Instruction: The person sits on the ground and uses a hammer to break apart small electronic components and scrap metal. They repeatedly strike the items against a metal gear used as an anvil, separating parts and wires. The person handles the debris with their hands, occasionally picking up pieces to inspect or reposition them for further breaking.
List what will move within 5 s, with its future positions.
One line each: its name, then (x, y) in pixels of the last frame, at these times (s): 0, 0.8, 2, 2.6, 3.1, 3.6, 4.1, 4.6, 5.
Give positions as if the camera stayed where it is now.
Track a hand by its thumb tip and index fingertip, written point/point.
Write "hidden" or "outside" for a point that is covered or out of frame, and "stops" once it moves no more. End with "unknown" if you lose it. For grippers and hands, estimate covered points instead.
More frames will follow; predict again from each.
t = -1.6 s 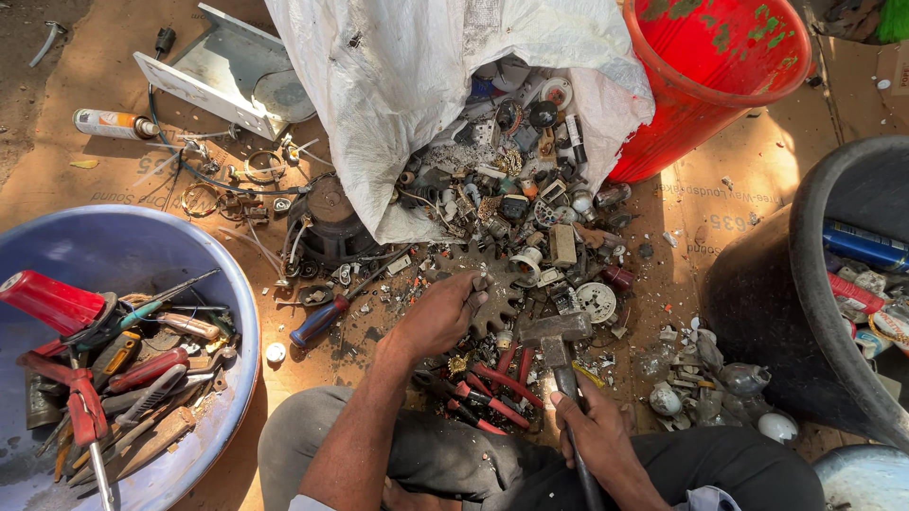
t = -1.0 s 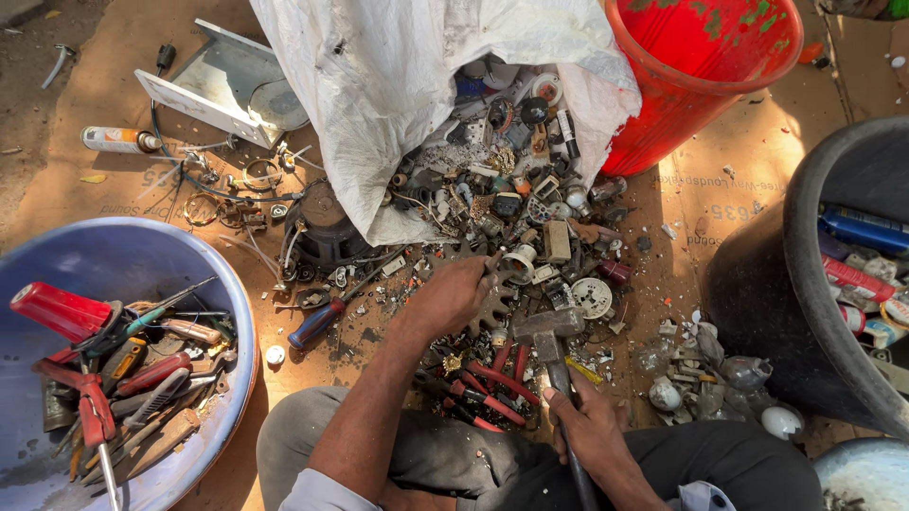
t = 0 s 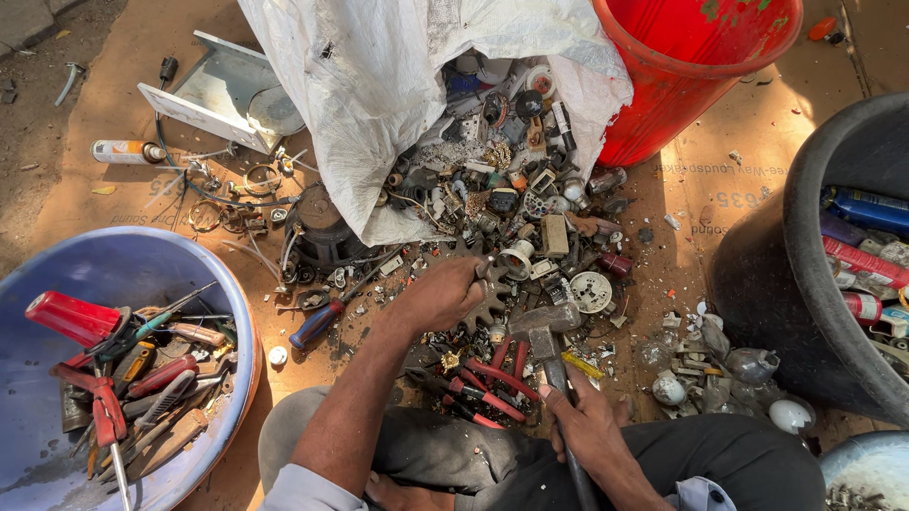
hammer with dark metal handle: (555, 369) (511, 395) stops
small copper-wound electronic component: (483, 265) (416, 299) (452, 312) (456, 309) (455, 309) (396, 288) (424, 295) (430, 294) (441, 297)
left hand: (474, 283)/(476, 286) (424, 300)/(426, 304) (438, 310)/(448, 298) (439, 314)/(448, 299) (433, 321)/(449, 303) (413, 277)/(426, 274) (444, 275)/(450, 300) (449, 275)/(456, 301) (459, 280)/(455, 301)
right hand: (544, 389)/(553, 362) (501, 409)/(505, 406) (467, 309)/(467, 311) (464, 317)/(468, 306) (463, 327)/(463, 304) (506, 380)/(510, 357) (484, 386)/(481, 367) (479, 386)/(479, 368) (500, 392)/(511, 377)

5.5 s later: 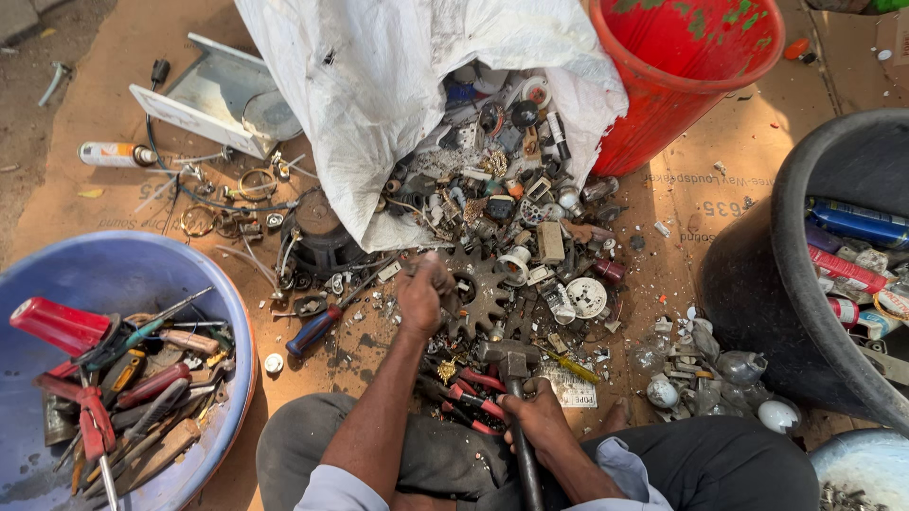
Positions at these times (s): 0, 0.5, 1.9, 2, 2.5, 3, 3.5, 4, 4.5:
hammer with dark metal handle: (516, 397) (516, 394) (522, 404) (531, 399) (530, 341) (535, 340) (542, 334) (551, 338) (538, 341)
small copper-wound electronic component: (436, 270) (423, 277) (468, 296) (468, 290) hidden hidden hidden hidden hidden
left hand: (433, 261)/(434, 283) (416, 259)/(415, 282) (485, 284)/(473, 305) (485, 280)/(475, 296) (483, 290)/(488, 305) (483, 299)/(487, 313) (475, 293)/(486, 274) (488, 296)/(491, 305) (484, 290)/(491, 309)
right hand: (504, 399)/(523, 387) (502, 397)/(521, 384) (510, 390)/(507, 401) (519, 393)/(520, 400) (524, 361)/(537, 297) (524, 357)/(534, 298) (526, 349)/(523, 297) (534, 347)/(541, 289) (528, 359)/(534, 300)

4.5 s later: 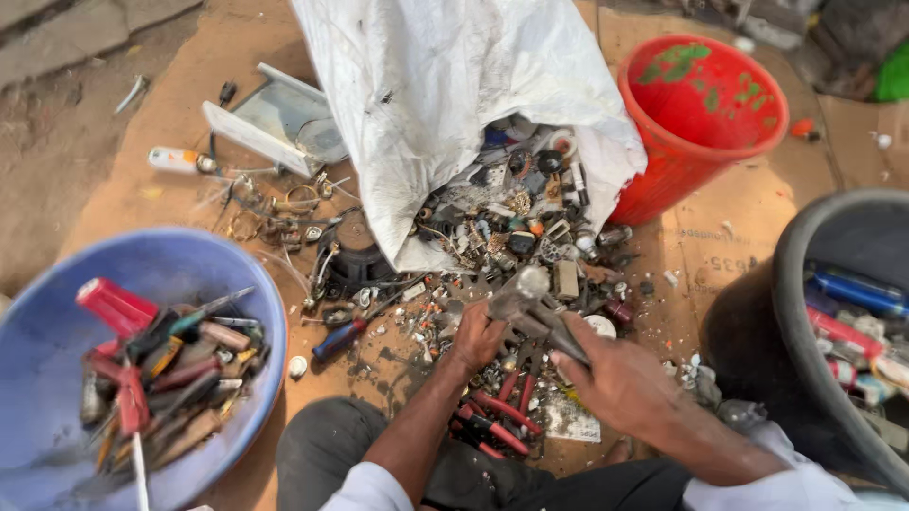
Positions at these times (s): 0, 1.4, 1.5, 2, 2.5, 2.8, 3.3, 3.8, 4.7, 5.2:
hammer with dark metal handle: (565, 339) (675, 360) (578, 343) (578, 367) (545, 420) (538, 419) (544, 425) stops
small copper-wound electronic component: hidden (496, 313) (496, 315) hidden hidden hidden (412, 329) (472, 396) (526, 439) (558, 427)
left hand: (507, 304)/(510, 323) (507, 309)/(506, 319) (509, 309)/(497, 330) (452, 292)/(459, 301) (364, 326)/(349, 323) (380, 318)/(378, 313) (415, 333)/(414, 325) (456, 397)/(460, 379) (504, 441)/(522, 421) (549, 432)/(554, 417)
right hand: (550, 361)/(558, 311) (605, 362)/(613, 326) (559, 349)/(566, 317) (568, 379)/(561, 369) (528, 427)/(540, 427) (537, 417)/(554, 410) (520, 401)/(523, 385) (476, 426)/(478, 391) (554, 448)/(554, 435) (565, 449)/(565, 416)

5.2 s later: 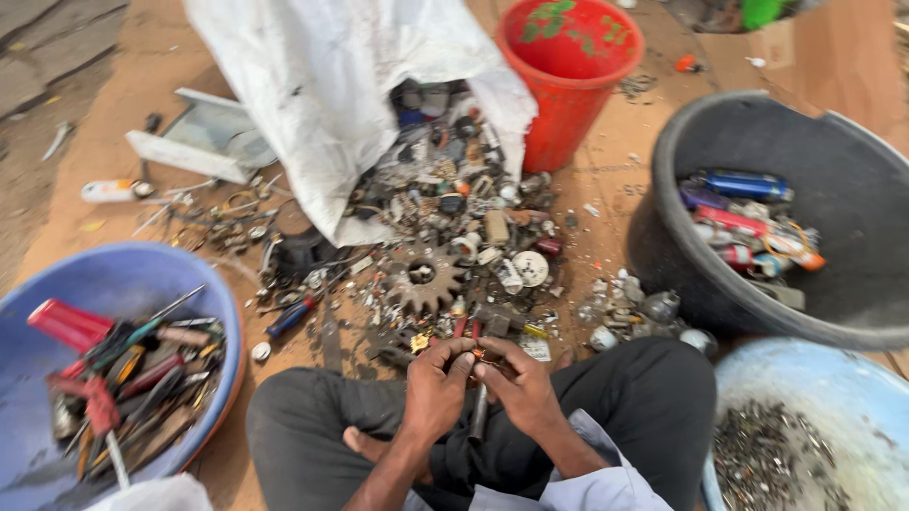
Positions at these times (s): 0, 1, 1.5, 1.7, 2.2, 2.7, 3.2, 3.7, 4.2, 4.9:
small copper-wound electronic component: (476, 353) (521, 369) (494, 364) (483, 362) (453, 361) (471, 369) (459, 359) (461, 359) (462, 363) (449, 364)
left hand: (467, 358)/(472, 346) (516, 359)/(522, 357) (489, 355)/(493, 349) (477, 352)/(476, 345) (434, 344)/(444, 351) (451, 346)/(475, 364) (439, 347)/(456, 355) (439, 357)/(454, 357) (441, 353)/(450, 356) (442, 347)/(451, 357)
right hand: (484, 369)/(482, 344) (561, 367)/(553, 351) (571, 345)/(565, 343) (622, 326)/(618, 331) (557, 329)/(552, 333) (523, 323)/(516, 324) (494, 351)/(486, 351) (500, 351)/(496, 343) (483, 350)/(476, 339) (455, 372)/(455, 365)

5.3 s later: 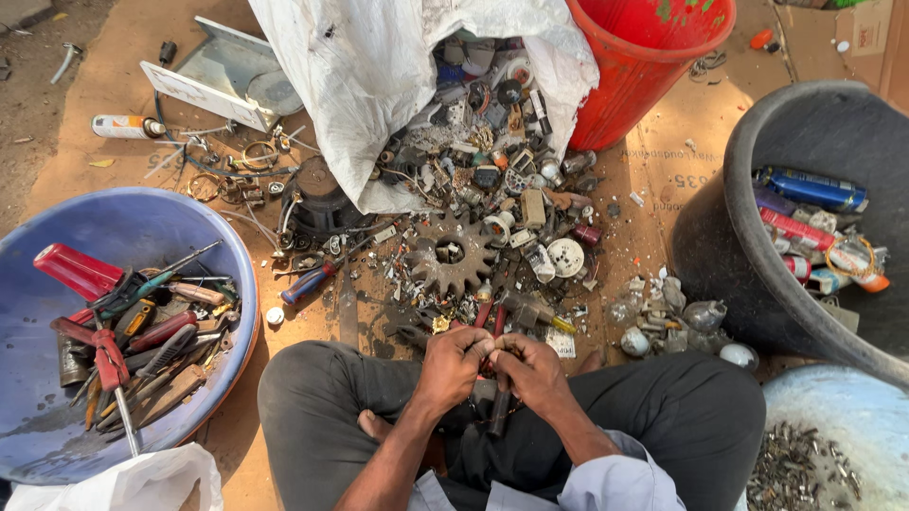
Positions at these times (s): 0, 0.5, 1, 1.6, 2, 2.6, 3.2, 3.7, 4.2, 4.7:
small copper-wound electronic component: (491, 351) (483, 367) (487, 357) (493, 347) (479, 353) (483, 350) (482, 355) (490, 350) (489, 348) (463, 338)
left hand: (486, 343)/(488, 339) (479, 350)/(477, 367) (477, 340)/(485, 345) (491, 349)/(489, 346) (468, 327)/(473, 333) (481, 336)/(485, 345) (477, 336)/(478, 346) (484, 345)/(488, 342) (483, 346)/(483, 350) (392, 314)/(389, 313)
right hand: (496, 357)/(490, 356) (488, 373)/(485, 358) (500, 353)/(490, 356) (502, 344)/(496, 344) (498, 350)/(491, 367) (494, 354)/(488, 355) (502, 351)/(488, 354) (503, 346)/(490, 352) (501, 343)/(490, 349) (532, 339)/(523, 341)

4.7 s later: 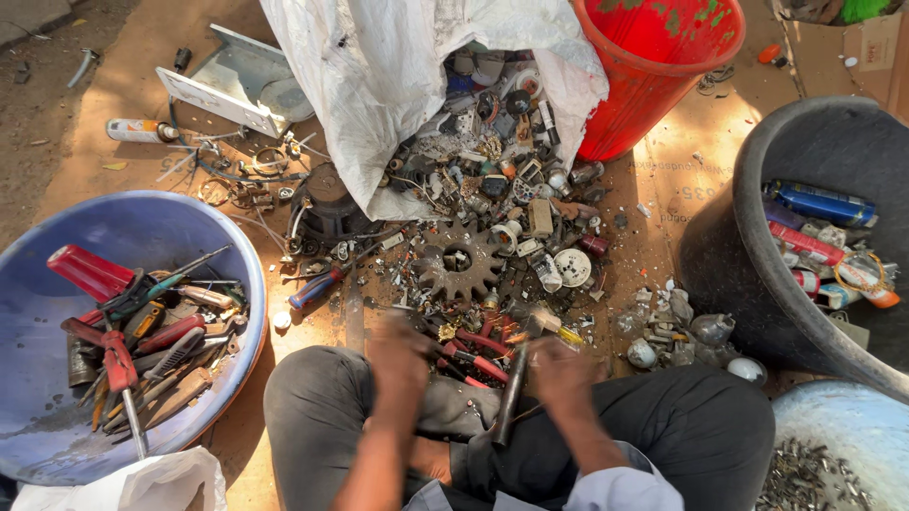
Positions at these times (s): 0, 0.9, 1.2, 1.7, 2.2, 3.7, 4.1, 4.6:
small copper-wound electronic component: (471, 342) (428, 323) hidden hidden hidden hidden hidden hidden
thin copper wire strand: (537, 372) (544, 327) (550, 323) (539, 331) (526, 332) (490, 344) (484, 340) (431, 286)
left hand: (399, 315)/(396, 315) (388, 300)/(427, 297) (324, 243)/(349, 245) (514, 339)/(524, 327) (489, 323)/(495, 327) (478, 318)/(492, 324) (479, 321)/(491, 324) (435, 296)/(428, 278)
right hand: (540, 345)/(531, 346) (559, 332)/(552, 335) (558, 331)/(551, 334) (560, 335)/(547, 343) (555, 325)/(541, 328) (495, 356)/(487, 362) (494, 360)/(497, 351) (520, 353)/(532, 347)

